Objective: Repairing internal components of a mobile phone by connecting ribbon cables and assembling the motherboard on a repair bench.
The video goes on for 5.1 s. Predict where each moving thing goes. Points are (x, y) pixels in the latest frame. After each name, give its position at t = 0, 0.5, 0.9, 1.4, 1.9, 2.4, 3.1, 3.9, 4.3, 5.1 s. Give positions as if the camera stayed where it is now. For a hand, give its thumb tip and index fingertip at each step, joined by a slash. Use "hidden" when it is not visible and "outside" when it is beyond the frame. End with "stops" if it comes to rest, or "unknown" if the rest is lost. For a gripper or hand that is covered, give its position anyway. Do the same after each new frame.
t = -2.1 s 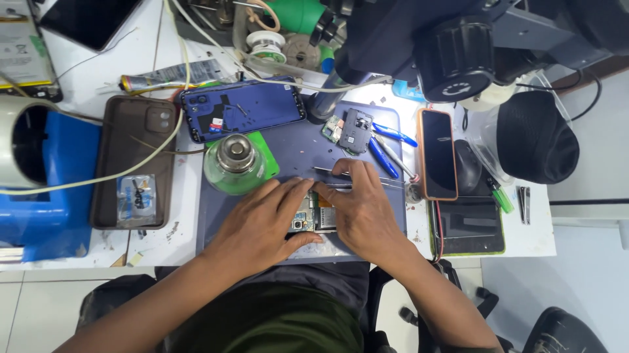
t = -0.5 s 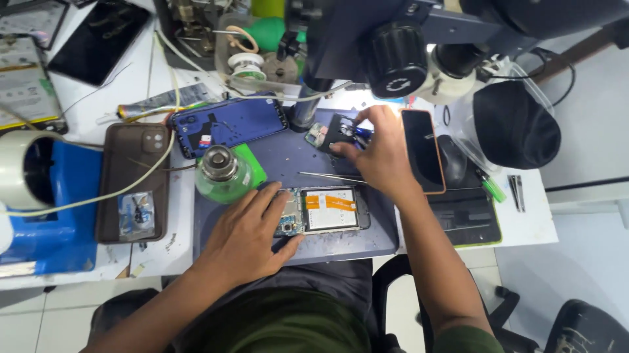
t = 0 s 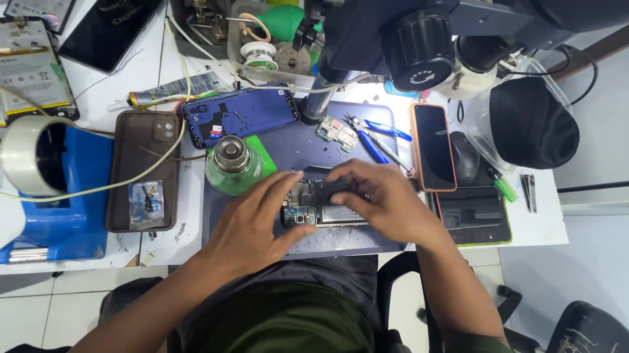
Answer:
black plastic motherboard cover: (334, 192) (296, 196) (306, 203) stops
left hand: (313, 227)/(302, 174) (298, 216)/(295, 172) (311, 227)/(310, 189) (307, 223)/(312, 196) (305, 222)/(312, 197) (310, 222)/(315, 195) (308, 222)/(305, 191) (295, 225)/(304, 196) (295, 225)/(304, 195) (292, 222)/(304, 210)
right hand: (334, 198)/(326, 183) (338, 188)/(334, 182) (333, 208)/(332, 191) (330, 209)/(329, 189) (328, 220)/(325, 191) (323, 228)/(324, 191) (317, 222)/(316, 189) (313, 224)/(317, 193) stops

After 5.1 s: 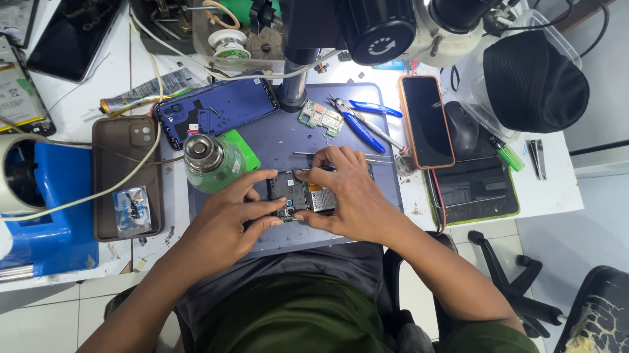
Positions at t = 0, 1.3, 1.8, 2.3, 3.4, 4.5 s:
opened smartphone with exposed battery: (316, 194) (307, 221) (300, 224) (297, 226) (293, 239) (299, 231)
black plastic motherboard cover: (288, 195) (299, 182) (307, 184) (305, 188) (313, 202) (303, 192)
left hand: (276, 216)/(287, 202) (297, 194)/(287, 175) (295, 204)/(299, 180) (286, 196)/(298, 179) (289, 198)/(304, 188) (283, 193)/(305, 191)
right hand: (299, 218)/(300, 184) (319, 207)/(330, 158) (309, 190)/(315, 161) (310, 190)/(314, 168) (314, 184)/(307, 202) (324, 180)/(331, 218)

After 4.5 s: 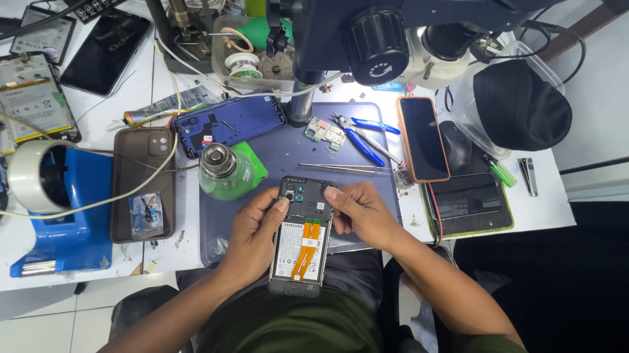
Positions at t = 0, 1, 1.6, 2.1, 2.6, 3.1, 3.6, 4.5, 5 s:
opened smartphone with exposed battery: (302, 236) (318, 244) (314, 249) (307, 253) (305, 258) (298, 257) (297, 233) (316, 212) (323, 208)
black plastic motherboard cover: (307, 199) (314, 208) (311, 218) (305, 221) (304, 235) (298, 225) (279, 206) (288, 214) (298, 213)
silver precision screwdriver: (380, 149) (380, 149) (380, 149) (380, 149) (380, 149) (380, 149) (380, 149) (380, 149) (389, 138)
left hand: (288, 199)/(308, 198) (289, 205)/(301, 229) (286, 205)/(290, 231) (291, 215)/(308, 216) (314, 230)/(296, 244) (301, 216)/(305, 217) (281, 207)/(283, 201) (298, 239)/(287, 185) (296, 239)/(285, 189)
right hand: (325, 188)/(332, 225) (338, 191)/(342, 221) (341, 216)/(364, 234) (331, 218)/(351, 239) (324, 225)/(355, 245) (321, 224)/(331, 239) (284, 289)/(319, 200) (328, 239)/(313, 186) (394, 146)/(394, 142)

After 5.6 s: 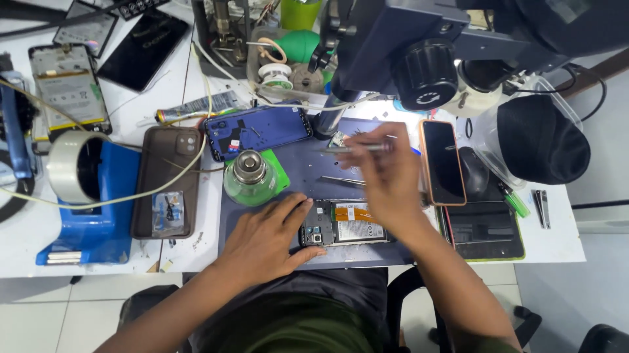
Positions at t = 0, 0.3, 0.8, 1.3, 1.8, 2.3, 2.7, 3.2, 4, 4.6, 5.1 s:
silver precision screwdriver: (358, 148) (298, 124) (336, 151) (360, 193) (353, 193) (353, 193) (353, 194) (354, 193) (356, 199) (356, 199) (351, 201)
right hand: (353, 152)/(362, 144) (290, 124)/(302, 124) (325, 151)/(335, 149) (355, 196)/(367, 189) (346, 197)/(360, 189) (344, 197)/(358, 190) (347, 198)/(360, 190) (346, 196)/(359, 189) (345, 201)/(357, 197) (346, 201)/(357, 198) (343, 202)/(350, 200)

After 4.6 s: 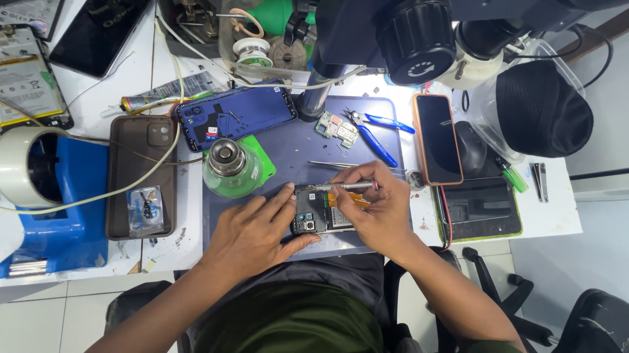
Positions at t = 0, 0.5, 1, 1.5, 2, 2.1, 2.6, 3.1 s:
left hand: (317, 234)/(294, 202) (317, 234)/(294, 203) (315, 233)/(290, 203) (313, 235)/(289, 204) (312, 236)/(290, 203) (314, 234)/(290, 202) (312, 236)/(288, 199) (314, 242)/(296, 181)
right hand: (333, 188)/(345, 185) (330, 190)/(337, 188) (287, 180)/(269, 169) (278, 183)/(269, 169) (289, 171)/(279, 150) (295, 178)/(274, 153) (297, 179)/(285, 164) (336, 187)/(343, 163)

